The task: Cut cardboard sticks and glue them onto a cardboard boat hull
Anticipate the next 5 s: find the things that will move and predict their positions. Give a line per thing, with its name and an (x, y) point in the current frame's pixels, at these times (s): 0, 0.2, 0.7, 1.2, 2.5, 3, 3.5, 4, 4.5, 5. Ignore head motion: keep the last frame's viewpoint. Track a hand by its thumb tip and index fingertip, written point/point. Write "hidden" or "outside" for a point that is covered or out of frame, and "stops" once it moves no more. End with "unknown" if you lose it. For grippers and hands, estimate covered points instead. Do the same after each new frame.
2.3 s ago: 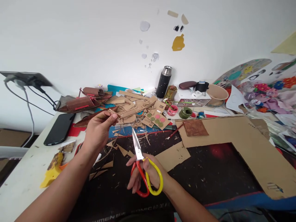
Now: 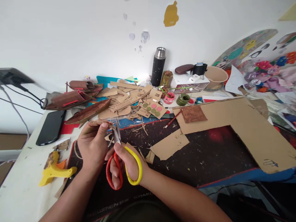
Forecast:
scissors with red and yellow handles: (119, 149) (119, 149) (120, 149) (120, 150) (169, 136) stops
short cardboard stick: (107, 124) (107, 124) (108, 124) (107, 124) hidden hidden hidden (145, 129) (147, 128) (146, 127)
left hand: (108, 121)/(106, 125) (108, 122)/(106, 126) (108, 121)/(106, 126) (108, 121)/(105, 126) (140, 129)/(136, 131) (144, 127)/(143, 128) (144, 127)/(147, 127) (145, 129)/(146, 129) (145, 130)/(149, 129) (148, 128)/(146, 128)
right hand: (117, 142)/(104, 156) (116, 142)/(103, 156) (116, 143)/(105, 158) (114, 145)/(108, 160) (167, 128)/(160, 137) stops

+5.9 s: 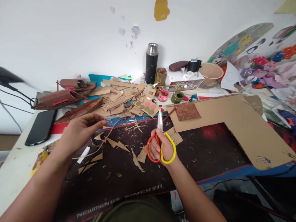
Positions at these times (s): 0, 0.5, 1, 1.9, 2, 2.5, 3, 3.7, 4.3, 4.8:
scissors with red and yellow handles: (160, 135) (160, 135) (150, 136) (126, 127) (125, 127) (117, 131) (116, 132) (125, 125) (119, 128) (120, 129)
long thin cardboard strip: hidden (111, 131) (105, 131) (110, 135) (109, 135) (102, 144) (101, 147) (100, 144) (99, 147) (100, 148)
short cardboard stick: (107, 126) (113, 127) (110, 129) (113, 131) (112, 131) (105, 128) (103, 129) (102, 129) (106, 137) (107, 137)
left hand: (109, 122)/(105, 124) (112, 134)/(112, 136) (110, 130)/(107, 131) (117, 135)/(114, 137) (114, 133)/(113, 134) (106, 128)/(106, 128) (102, 129)/(104, 126) (104, 128)/(106, 131) (107, 135)/(107, 142) (109, 136)/(110, 143)
right hand: (156, 128)/(151, 136) (156, 128)/(151, 136) (144, 131)/(141, 138) (114, 124)/(118, 130) (112, 124)/(118, 130) (102, 130)/(110, 135) (100, 131)/(109, 136) (112, 123)/(117, 128) (104, 128)/(112, 131) (105, 129)/(113, 132)

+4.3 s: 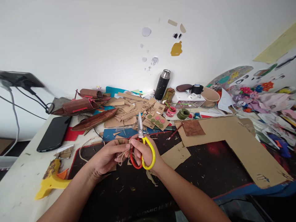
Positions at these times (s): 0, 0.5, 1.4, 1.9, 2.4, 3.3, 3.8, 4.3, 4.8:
long thin cardboard strip: (123, 157) (124, 157) (123, 157) (123, 158) (124, 159) (125, 158) (129, 159) stops

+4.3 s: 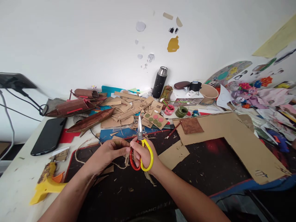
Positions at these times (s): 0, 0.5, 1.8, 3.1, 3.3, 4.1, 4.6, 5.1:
scissors with red and yellow handles: (140, 141) (139, 142) (140, 161) (129, 167) (130, 167) (129, 175) (128, 176) (127, 175)
long thin cardboard strip: (127, 160) (127, 161) (114, 138) (119, 142) (119, 148) (114, 159) (111, 158) (113, 156)
short cardboard stick: (129, 150) (129, 150) (109, 127) (121, 134) (120, 143) (117, 155) (114, 154) (115, 153)
left hand: (132, 148)/(130, 150) (133, 151)/(131, 152) (114, 127)/(109, 130) (123, 133)/(117, 136) (118, 142)/(118, 145) (107, 166)/(116, 165) (106, 159)/(111, 161) (108, 159)/(112, 160)
right hand: (130, 140)/(132, 144) (129, 141)/(131, 146) (142, 154)/(127, 166) (133, 160)/(112, 179) (132, 163)/(112, 180) (126, 175)/(112, 193) (122, 176)/(114, 192) (121, 174)/(114, 191)

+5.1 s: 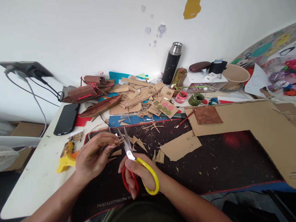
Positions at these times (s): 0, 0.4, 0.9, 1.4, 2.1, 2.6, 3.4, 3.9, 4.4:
scissors with red and yellow handles: (132, 160) (132, 159) (132, 159) (133, 159) (160, 141) (159, 136) (171, 131) (177, 127) (160, 136)
long thin cardboard strip: (118, 141) (119, 142) (118, 142) (117, 143) (133, 134) (145, 135) (131, 136) stops
short cardboard stick: (120, 138) (121, 139) (120, 140) (119, 140) (137, 126) (150, 127) (128, 123) hidden hidden
left hand: (113, 143)/(117, 145) (114, 143)/(117, 145) (114, 143)/(117, 144) (112, 142)/(116, 144) (140, 129)/(134, 129) (154, 130)/(146, 128) (132, 125)/(127, 126) (130, 136)/(127, 138) (127, 137)/(127, 140)
right hand: (125, 159)/(120, 172) (125, 158)/(121, 172) (125, 159)/(123, 172) (125, 158)/(127, 171) (155, 137)/(148, 148) (148, 136)/(148, 139) (159, 131)/(162, 134) (165, 127)/(166, 130) (149, 136)/(151, 140)

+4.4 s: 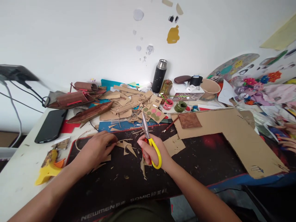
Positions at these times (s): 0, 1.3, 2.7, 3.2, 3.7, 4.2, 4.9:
scissors with red and yellow handles: (148, 139) (131, 139) (135, 138) stops
long thin cardboard strip: (119, 141) (113, 153) (115, 149) (116, 155) (118, 157) (118, 157) (112, 149)
short cardboard stick: hidden (118, 134) (118, 138) (121, 145) (123, 148) (121, 150) (116, 142)
left hand: (117, 142)/(117, 145) (121, 135)/(118, 136) (121, 139)/(119, 139) (126, 147)/(123, 147) (126, 149)/(124, 150) (123, 156)/(123, 155) (119, 142)/(115, 144)
right hand: (138, 140)/(140, 143) (116, 142)/(123, 145) (122, 138)/(126, 142) (121, 139)/(123, 142) (120, 139)/(125, 142) (119, 140)/(124, 142) (128, 135)/(126, 142)

